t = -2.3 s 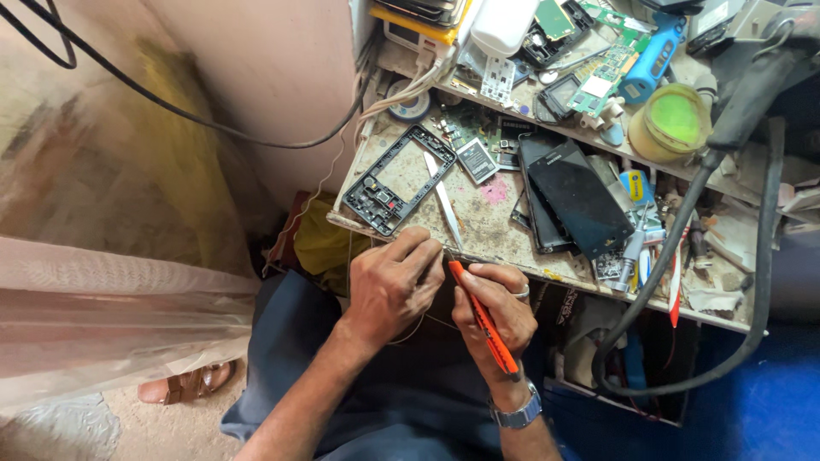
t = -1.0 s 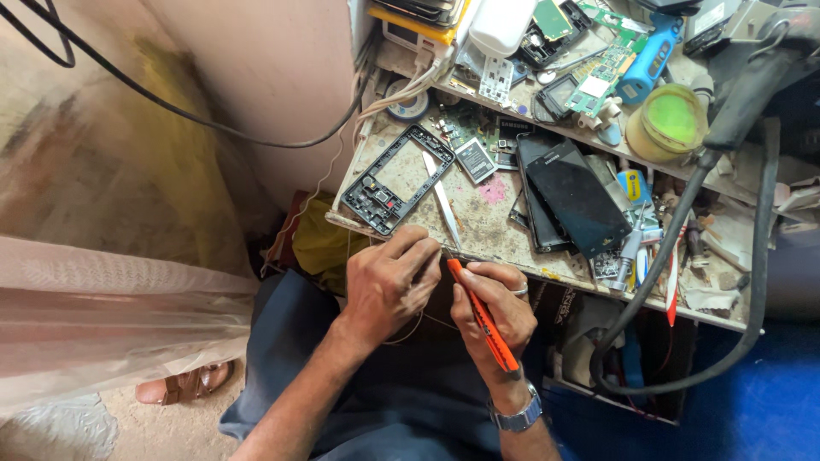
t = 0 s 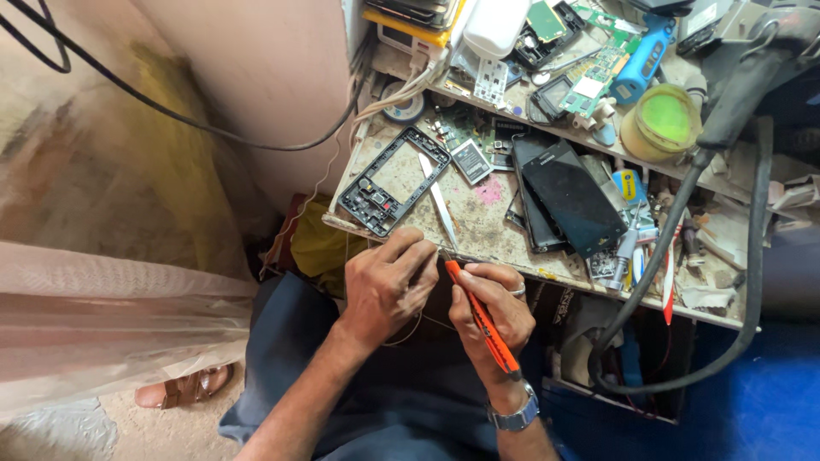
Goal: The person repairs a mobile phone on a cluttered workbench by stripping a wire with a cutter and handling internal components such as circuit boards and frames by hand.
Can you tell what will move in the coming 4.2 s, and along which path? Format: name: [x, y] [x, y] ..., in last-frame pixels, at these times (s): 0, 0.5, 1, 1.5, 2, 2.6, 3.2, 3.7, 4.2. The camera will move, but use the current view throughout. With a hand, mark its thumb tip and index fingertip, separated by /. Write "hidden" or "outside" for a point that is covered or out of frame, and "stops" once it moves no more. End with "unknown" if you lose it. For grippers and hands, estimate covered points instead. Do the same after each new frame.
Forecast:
orange utility cutter: [483, 318] [479, 318] [484, 313] [499, 317] [509, 316] [507, 321] [511, 314] [514, 307] [491, 317]
thin pale wire: [411, 332] [411, 331] [411, 331] [409, 343] [430, 341] [434, 343] [433, 341] [433, 339] [406, 340]
left hand: [435, 258]/[433, 247] [436, 257]/[432, 246] [435, 255]/[431, 242] [439, 283]/[434, 272] [447, 296]/[442, 278] [448, 288]/[444, 279] [449, 281]/[450, 278] [447, 285]/[444, 271] [426, 257]/[424, 244]
right hand: [455, 284]/[462, 270] [454, 282]/[460, 272] [460, 280]/[468, 264] [454, 287]/[466, 276] [467, 286]/[484, 266] [464, 289]/[484, 268] [468, 281]/[485, 263] [473, 277]/[482, 255] [472, 286]/[484, 256]

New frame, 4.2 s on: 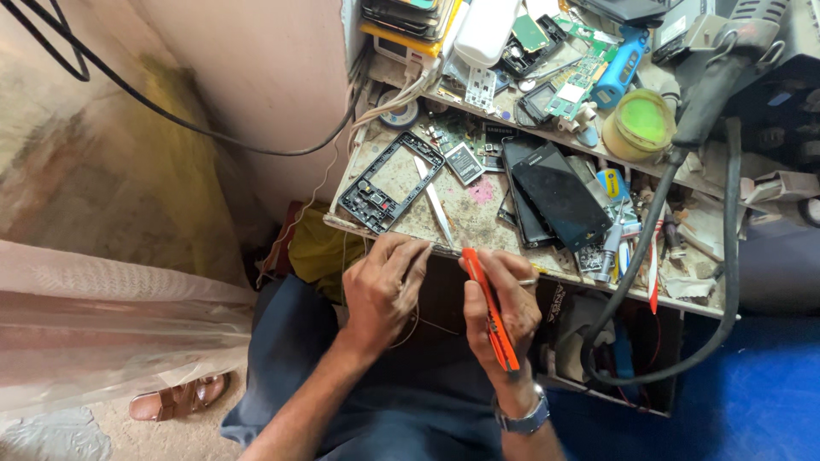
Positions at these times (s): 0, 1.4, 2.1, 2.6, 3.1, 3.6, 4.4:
orange utility cutter: [489, 309] [477, 301] stops
right hand: [471, 280]/[481, 251] [454, 276]/[455, 261] stops

